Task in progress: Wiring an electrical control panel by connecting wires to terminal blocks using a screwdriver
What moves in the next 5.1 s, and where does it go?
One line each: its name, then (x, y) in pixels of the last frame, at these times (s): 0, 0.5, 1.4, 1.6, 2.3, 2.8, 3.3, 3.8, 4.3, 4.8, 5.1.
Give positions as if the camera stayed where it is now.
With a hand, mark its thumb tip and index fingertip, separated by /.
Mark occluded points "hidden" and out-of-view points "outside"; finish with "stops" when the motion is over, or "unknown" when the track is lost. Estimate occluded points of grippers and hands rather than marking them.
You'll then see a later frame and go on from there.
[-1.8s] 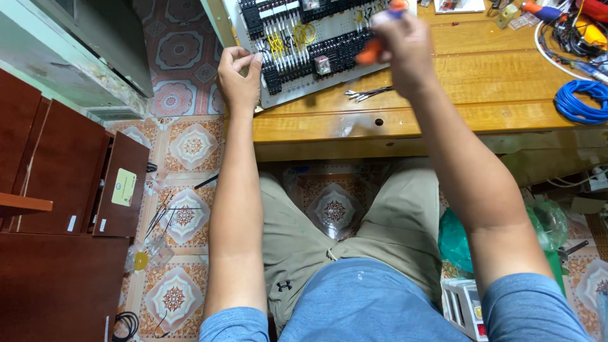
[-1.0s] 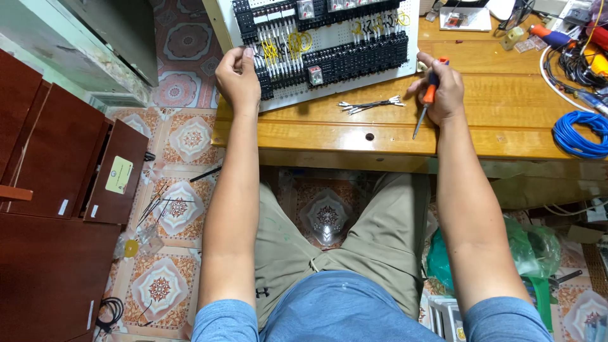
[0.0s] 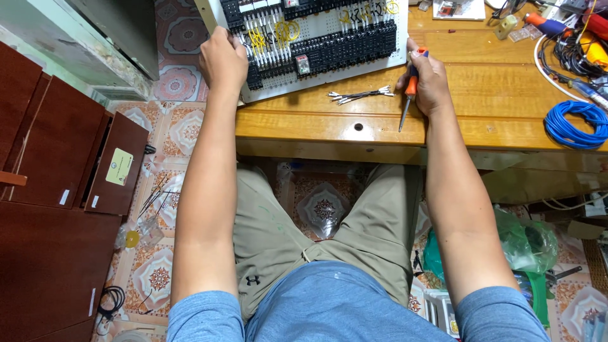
orange and blue screwdriver: (411, 87) (413, 87) (423, 94) (424, 93) (427, 90) (425, 90) (425, 89) (415, 104) (393, 150) (374, 168) (373, 191)
short black wire with white ends: hidden hidden hidden hidden hidden hidden (363, 101) (338, 91) (358, 151) (346, 171) (342, 174)
left hand: (233, 39)/(233, 46) (241, 48)/(243, 50) (233, 33)/(233, 44) (233, 33)/(234, 43) (364, 104)/(360, 87) (354, 101)/(357, 103) (357, 102)/(357, 102) (336, 97)/(338, 95) (350, 156)/(354, 150) (346, 184)/(348, 172) (343, 178)/(344, 173)
right hand: (414, 53)/(404, 47) (415, 53)/(404, 51) (420, 60)/(403, 54) (423, 60)/(403, 55) (431, 55)/(416, 68) (431, 54)/(419, 67) (432, 54)/(421, 68) (413, 72)/(423, 68) (364, 146)/(365, 139) (350, 161)/(353, 160) (348, 187)/(349, 186)

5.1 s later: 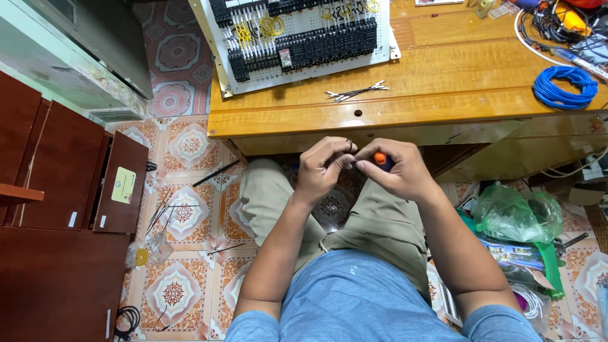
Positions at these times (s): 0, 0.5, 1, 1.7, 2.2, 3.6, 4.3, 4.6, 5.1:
orange and blue screwdriver: (383, 161) (393, 160) (395, 159) (395, 157) (393, 161) (388, 159) (384, 156) (379, 157) (380, 159)
short black wire with white ends: (351, 149) (364, 163) (361, 159) (361, 157) (359, 157) (359, 146) (340, 131) (343, 127) (346, 128)
left hand: (352, 153)/(353, 148) (365, 166)/(364, 166) (356, 160)/(359, 161) (354, 159)/(361, 162) (352, 157)/(358, 160) (354, 150)/(358, 147) (338, 132)/(341, 131) (339, 132)/(342, 133) (344, 133)/(346, 138)
right hand: (358, 161)/(359, 160) (366, 158)/(370, 153) (367, 152)/(369, 154) (368, 150)/(368, 144) (366, 156)/(366, 155) (360, 155)/(364, 146) (353, 146)/(358, 138) (350, 146)/(355, 144) (350, 144)/(355, 147)

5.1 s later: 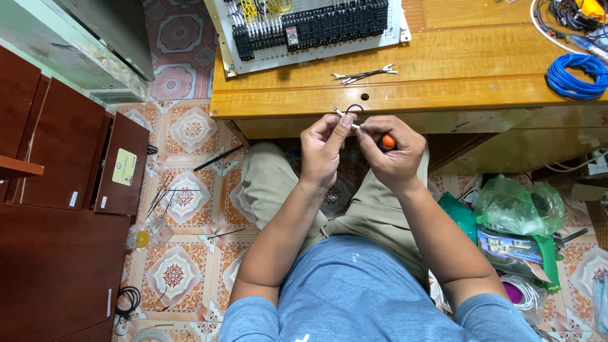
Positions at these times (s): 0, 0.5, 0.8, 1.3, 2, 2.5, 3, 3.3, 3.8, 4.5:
orange and blue screwdriver: (388, 143) (385, 143) (380, 143) (380, 149) (387, 143) (442, 67) (447, 72) (446, 71) stops
short black wire with white ends: (353, 110) (351, 111) (353, 113) (352, 118) (351, 113) (321, 31) outside stops
left hand: (351, 116)/(353, 121) (349, 116)/(351, 116) (350, 117)/(353, 116) (349, 122)/(353, 120) (347, 116)/(349, 114) (325, 34)/(322, 32) outside outside outside outside/(324, 2)
right hand: (357, 127)/(362, 130) (357, 126)/(360, 126) (360, 130)/(360, 132) (360, 137)/(359, 140) (363, 128)/(363, 124) (453, 9)/(446, 17) (460, 18)/(450, 28) (455, 19)/(447, 29) (446, 23)/(445, 28) (442, 24)/(442, 28)

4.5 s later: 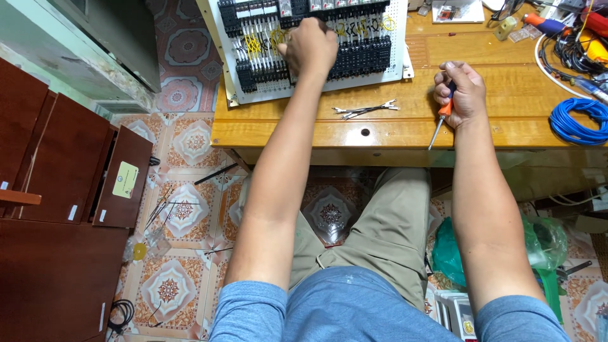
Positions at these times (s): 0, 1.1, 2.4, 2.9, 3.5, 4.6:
left hand: (330, 34)/(329, 39) (328, 35)/(329, 39) (327, 32)/(325, 32) (326, 32)/(326, 35) (325, 33)/(325, 35) (327, 35)/(314, 32)
right hand: (446, 64)/(446, 67) (444, 67)/(450, 69) (422, 70)/(426, 72) (298, 82)/(308, 91) (307, 81)/(312, 86) (308, 86)/(313, 93)

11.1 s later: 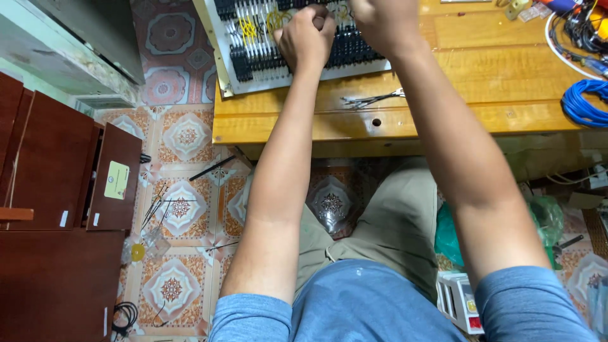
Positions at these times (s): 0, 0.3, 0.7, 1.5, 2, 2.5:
orange and blue screwdriver: hidden (417, 87) (456, 128) (526, 126) (441, 36) outside

